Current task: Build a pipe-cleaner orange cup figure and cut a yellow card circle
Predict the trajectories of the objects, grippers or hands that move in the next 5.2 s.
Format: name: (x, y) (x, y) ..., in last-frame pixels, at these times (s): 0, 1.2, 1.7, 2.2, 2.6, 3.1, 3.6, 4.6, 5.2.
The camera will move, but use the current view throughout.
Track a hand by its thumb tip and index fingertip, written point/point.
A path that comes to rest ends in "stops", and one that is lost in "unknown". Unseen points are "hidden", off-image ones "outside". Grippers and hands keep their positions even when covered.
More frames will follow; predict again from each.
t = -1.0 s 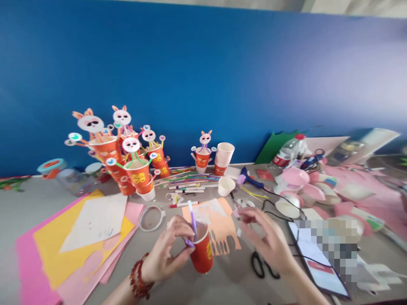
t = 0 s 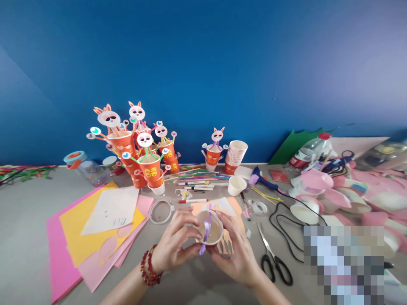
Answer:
left hand: (200, 245)/(202, 238) (200, 239)/(203, 239) (200, 238)/(204, 236) (201, 237)/(204, 235) (200, 237)/(206, 233) (200, 235)/(203, 232) (199, 235)/(199, 231) (198, 234)/(197, 232) (196, 231)/(195, 232)

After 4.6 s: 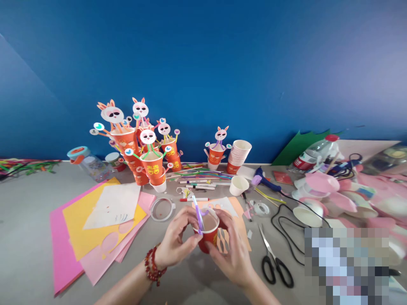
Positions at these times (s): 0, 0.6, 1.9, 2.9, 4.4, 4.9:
orange paper cup with purple arms and white straw: (207, 231) (206, 231) (203, 230) (204, 229) (205, 231) (207, 242)
left hand: (199, 233)/(198, 231) (198, 230)/(197, 231) (197, 228)/(197, 227) (198, 225)/(198, 225) (200, 224)/(198, 222) (202, 231)/(199, 230)
right hand: (211, 239)/(216, 213) (210, 237)/(215, 213) (209, 236)/(212, 211) (208, 232)/(213, 210) (207, 235)/(213, 210) (208, 234)/(205, 231)

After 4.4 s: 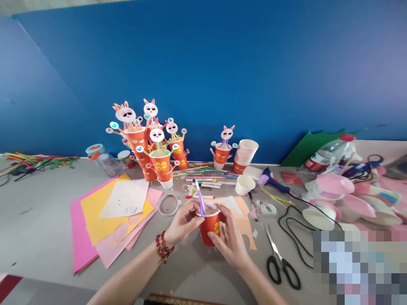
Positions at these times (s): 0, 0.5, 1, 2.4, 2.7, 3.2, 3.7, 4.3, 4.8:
orange paper cup with purple arms and white straw: (209, 225) (211, 235) (215, 237) (212, 242) (212, 242) (212, 243) (213, 243) (210, 237) (210, 235)
left hand: (204, 218)/(203, 216) (207, 224)/(204, 223) (208, 227)/(207, 227) (206, 232)/(204, 233) (206, 233)/(205, 233) (206, 234)/(205, 234) (207, 234)/(207, 234) (214, 245)/(209, 211) (192, 214)/(197, 221)
right hand: (212, 230)/(218, 207) (212, 228)/(210, 225) (215, 231)/(212, 230) (213, 236)/(211, 233) (214, 235)/(211, 234) (214, 236)/(211, 234) (215, 237)/(213, 237) (217, 236)/(216, 238) (219, 230)/(219, 233)

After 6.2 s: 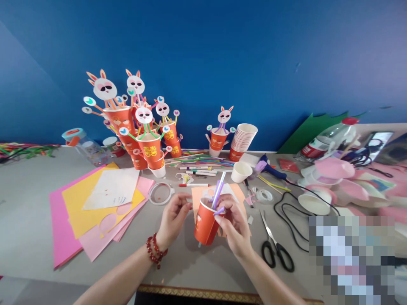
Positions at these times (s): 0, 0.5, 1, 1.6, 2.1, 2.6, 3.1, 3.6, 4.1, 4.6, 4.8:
orange paper cup with purple arms and white straw: (207, 222) (205, 222) (202, 215) (201, 215) (202, 215) (202, 215) (201, 214) (200, 213) (198, 213) (196, 213) (194, 216)
left hand: (189, 202)/(191, 200) (207, 232)/(202, 199) (203, 227)/(200, 199) (182, 203)/(192, 203) (185, 198)/(187, 204) (184, 195)/(187, 196) (209, 232)/(201, 198) (203, 229)/(198, 200) (203, 233)/(198, 200) (202, 230)/(197, 200) (200, 227)/(196, 203)
right hand: (218, 214)/(219, 214) (215, 220)/(216, 222) (214, 225)/(214, 226) (216, 216)/(217, 220) (216, 216)/(217, 219) (216, 215)/(218, 219) (216, 216)/(216, 221) (214, 229)/(211, 228) (212, 230)/(209, 229) (209, 231)/(205, 228) (208, 236)/(204, 229)

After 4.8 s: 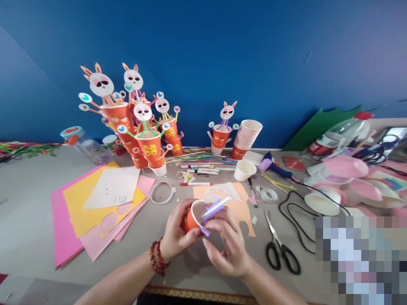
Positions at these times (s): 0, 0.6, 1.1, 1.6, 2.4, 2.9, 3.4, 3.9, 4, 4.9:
orange paper cup with purple arms and white straw: (195, 218) (187, 229) (186, 228) (187, 228) (188, 230) (189, 229) (191, 229) (190, 222) (190, 221) (188, 218)
blue hot glue gun: (274, 164) (274, 164) (274, 164) (274, 164) (274, 164) (274, 164) (274, 164) (271, 162) (271, 162) (265, 180)
left hand: (202, 229)/(198, 203) (172, 206)/(199, 225) (171, 205)/(199, 217) (177, 205)/(202, 224) (180, 207)/(201, 221) (182, 207)/(203, 215) (186, 207)/(200, 219) (183, 202)/(199, 215) (181, 202)/(198, 215) (180, 199)/(197, 209)
right hand: (211, 239)/(206, 232) (211, 232)/(209, 221) (215, 229)/(209, 228) (214, 223)/(209, 214) (215, 224)/(210, 217) (236, 203)/(232, 196) (271, 167)/(275, 162) (269, 166)/(271, 161) unknown

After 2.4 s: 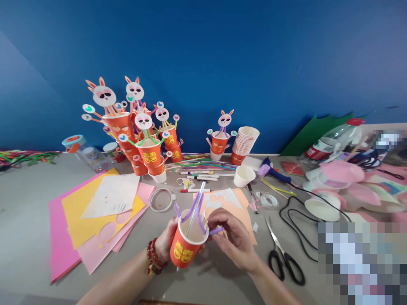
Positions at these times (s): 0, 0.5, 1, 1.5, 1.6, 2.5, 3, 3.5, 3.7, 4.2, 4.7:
orange paper cup with purple arms and white straw: (189, 239) (190, 238) (191, 238) (191, 230) (190, 229) (188, 226) (184, 225) (180, 228) (181, 229) stops
blue hot glue gun: (273, 169) (273, 169) (273, 169) (271, 167) (270, 168) (264, 186) (254, 212) (240, 202) (237, 203) (234, 204) (234, 207)
left hand: (180, 215)/(202, 229) (183, 215)/(203, 222) (186, 215)/(201, 227) (183, 210)/(200, 223) (182, 210)/(199, 222) (180, 206)/(197, 217) (173, 206)/(197, 213) (171, 208)/(194, 212) (171, 208)/(195, 213) (171, 210)/(195, 219) (172, 209)/(194, 218)
right hand: (216, 232)/(211, 225) (236, 210)/(232, 203) (270, 172)/(273, 167) (269, 171)/(270, 166) unknown

